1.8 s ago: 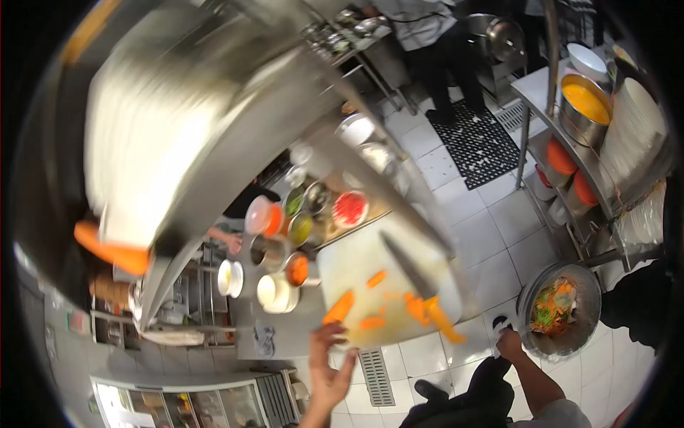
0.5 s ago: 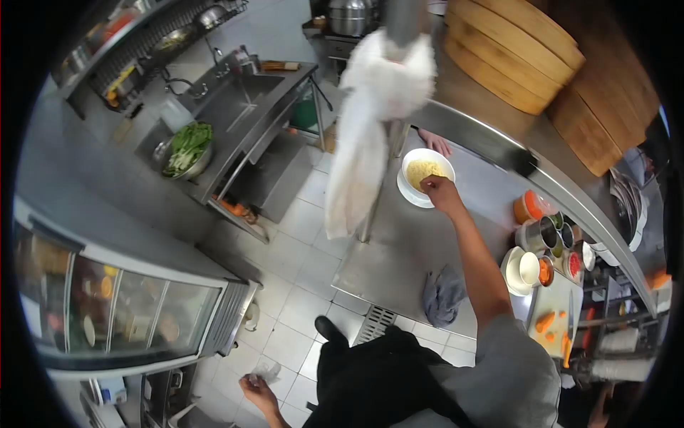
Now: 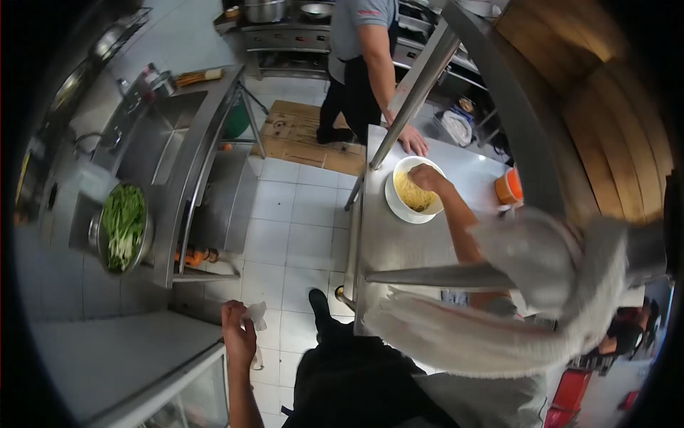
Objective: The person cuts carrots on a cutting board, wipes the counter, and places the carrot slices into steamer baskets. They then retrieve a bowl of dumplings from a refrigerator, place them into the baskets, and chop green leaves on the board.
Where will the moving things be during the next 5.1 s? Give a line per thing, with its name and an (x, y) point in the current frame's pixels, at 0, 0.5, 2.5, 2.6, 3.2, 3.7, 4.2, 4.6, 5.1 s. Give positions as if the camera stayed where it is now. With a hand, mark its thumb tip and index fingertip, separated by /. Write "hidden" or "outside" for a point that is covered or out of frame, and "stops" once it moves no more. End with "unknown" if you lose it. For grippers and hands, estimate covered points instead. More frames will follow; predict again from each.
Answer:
blue-grey wiping cloth: (454, 297) (454, 297) (454, 297) (454, 297) (454, 297) (454, 297) (454, 297) (461, 295) (462, 181)
white bowl of noodles: (418, 185) (418, 185) (418, 185) (418, 185) (431, 187) (435, 176) (439, 165) stops
white saucer plate: (406, 211) (406, 211) (406, 211) (406, 211) (420, 211) (424, 195) (428, 181) stops
white knotted towel: (502, 337) (502, 337) (478, 176) (477, 107) (472, 352) (381, 275) (326, 235) stops
crumpled clear plastic wrap: (253, 316) (235, 247) hidden hidden hidden hidden hidden hidden hidden
left hand: (245, 319)/(244, 308) (228, 238)/(231, 227) (326, 13)/(333, 22) (347, 70)/(349, 96) (416, 180)/(415, 192) (397, 188)/(401, 199) (412, 353)/(425, 332) (457, 320)/(465, 290) (470, 194)/(464, 172)
right hand: (408, 176)/(410, 178) (411, 184)/(412, 181) (414, 314)/(429, 314) (410, 310)/(425, 299) (364, 340)/(371, 335) (385, 368)/(388, 370) (412, 397)/(417, 387) (427, 408)/(428, 402) (451, 397)/(447, 395)

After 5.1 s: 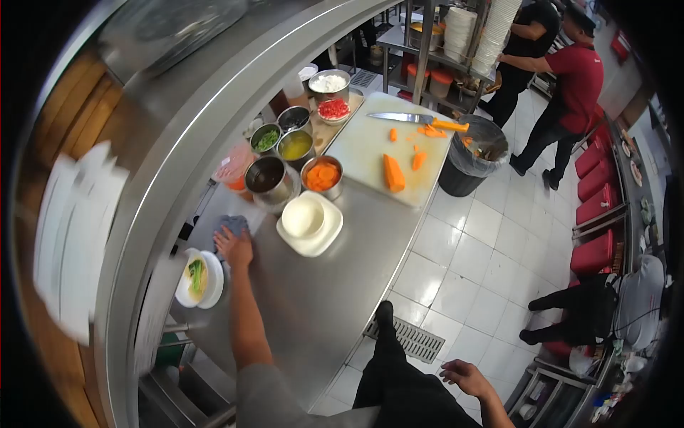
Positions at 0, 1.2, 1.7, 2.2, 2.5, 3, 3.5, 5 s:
chef's knife with orange handle: (418, 119) (418, 119) (418, 119) (420, 121) (414, 127) (455, 158) (463, 157) (461, 171)
blue-grey wiping cloth: (232, 228) (437, 281) (320, 301) stops
left hand: (244, 228)/(221, 225) (432, 287)/(432, 272) (367, 289)/(349, 277) (424, 172)/(414, 156) (419, 166)/(411, 152) (418, 172)/(409, 164) (414, 170)/(404, 161) (419, 165)/(412, 157)
right hand: (445, 370)/(443, 366) (499, 330)/(494, 325) (497, 262)/(494, 260) (450, 127)/(445, 115) (438, 129)/(431, 118) (483, 145)/(475, 148) (485, 148)/(484, 153) (486, 166)/(468, 154)

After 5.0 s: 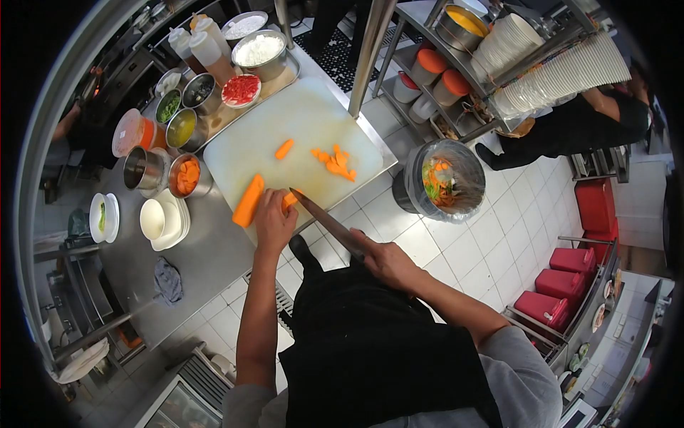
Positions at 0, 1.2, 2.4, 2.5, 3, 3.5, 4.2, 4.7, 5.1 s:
short carrot piece: (289, 200) (289, 200) (295, 200) (294, 199) (293, 200) (292, 202) (294, 203) (302, 200) (297, 201)
left hand: (290, 205)/(286, 191) (290, 206)/(286, 193) (294, 207)/(292, 192) (293, 206)/(292, 192) (293, 207)/(290, 192) (292, 208)/(291, 194) (292, 209)/(291, 195) (295, 212)/(305, 181) (295, 208)/(293, 190)

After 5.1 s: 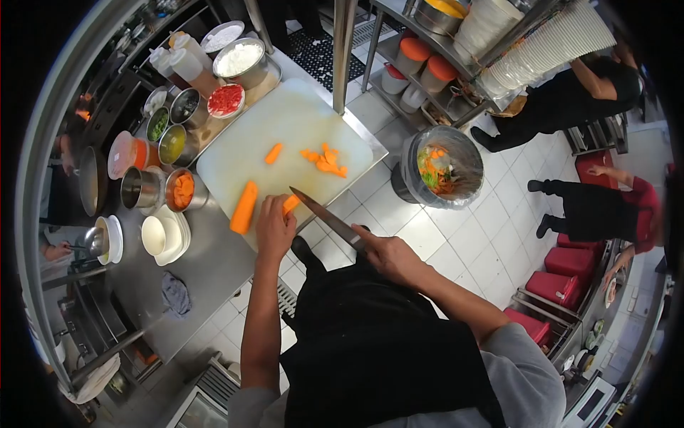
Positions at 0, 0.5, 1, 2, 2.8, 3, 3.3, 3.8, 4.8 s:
chef's knife with orange handle: (344, 230) (340, 233) (340, 234) (346, 236) (350, 230) (350, 231) (353, 219) (344, 233) (346, 233)
right hand: (369, 250)/(356, 220) (365, 256)/(353, 225) (365, 259)/(352, 226) (374, 248)/(358, 226) (374, 245)/(359, 224) (379, 245)/(363, 224) (384, 244)/(371, 215) (371, 254)/(358, 226) (376, 249)/(360, 224)

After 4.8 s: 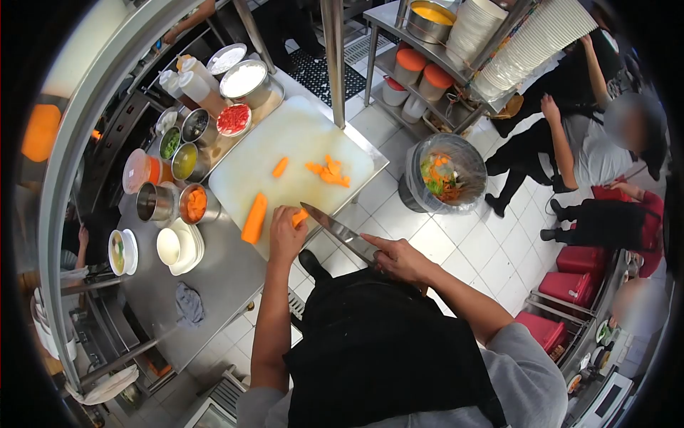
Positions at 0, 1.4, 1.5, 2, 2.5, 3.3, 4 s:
chef's knife with orange handle: (351, 239) (349, 244) (348, 243) (346, 239) (345, 239) (344, 227) (343, 225)
short carrot piece: (299, 217) (297, 218) (297, 218) (298, 218) (298, 219) (284, 200) (274, 202)
left hand: (301, 219)/(297, 210) (301, 220)/(297, 211) (301, 221)/(297, 212) (301, 220)/(297, 212) (301, 220)/(297, 213) (282, 203)/(278, 196) (257, 187)/(261, 188)
right hand: (380, 253)/(364, 230) (377, 256)/(361, 234) (376, 255)/(360, 234) (377, 255)/(361, 231) (374, 258)/(360, 233) (374, 242)/(361, 218) (371, 249)/(370, 244)

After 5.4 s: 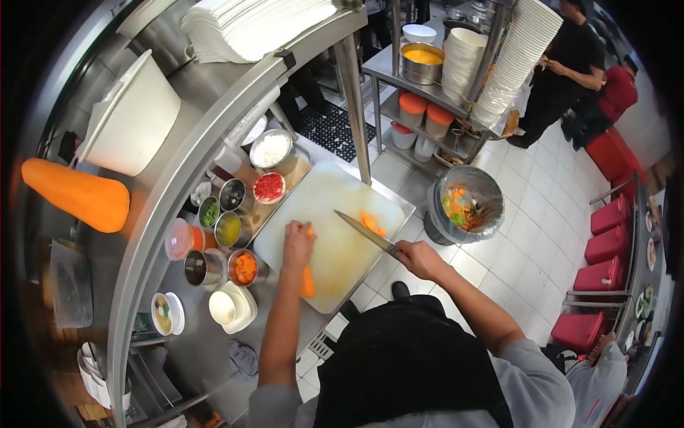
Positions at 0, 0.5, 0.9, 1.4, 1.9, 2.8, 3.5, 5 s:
chef's knife with orange handle: (377, 240) (372, 205) (365, 189) (363, 202) stops
short carrot piece: (310, 231) (289, 233) stops
long thick carrot piece: (307, 280) (302, 268) (274, 247) (275, 258) stops
white paper order ticket: (252, 116) (252, 116) (252, 116) (264, 122) (171, 288) hidden hidden hidden
left hand: (315, 236)/(310, 221) (313, 270)/(290, 255) (287, 247)/(264, 237) (225, 138)/(240, 134) (140, 277)/(156, 260) (211, 334)/(188, 321) unknown
right hand: (399, 254)/(399, 248) (393, 223)/(390, 213) (380, 214)/(375, 205) (380, 233)/(375, 214) (400, 272)/(394, 258) (335, 373)/(327, 362) (310, 386)/(304, 375) outside

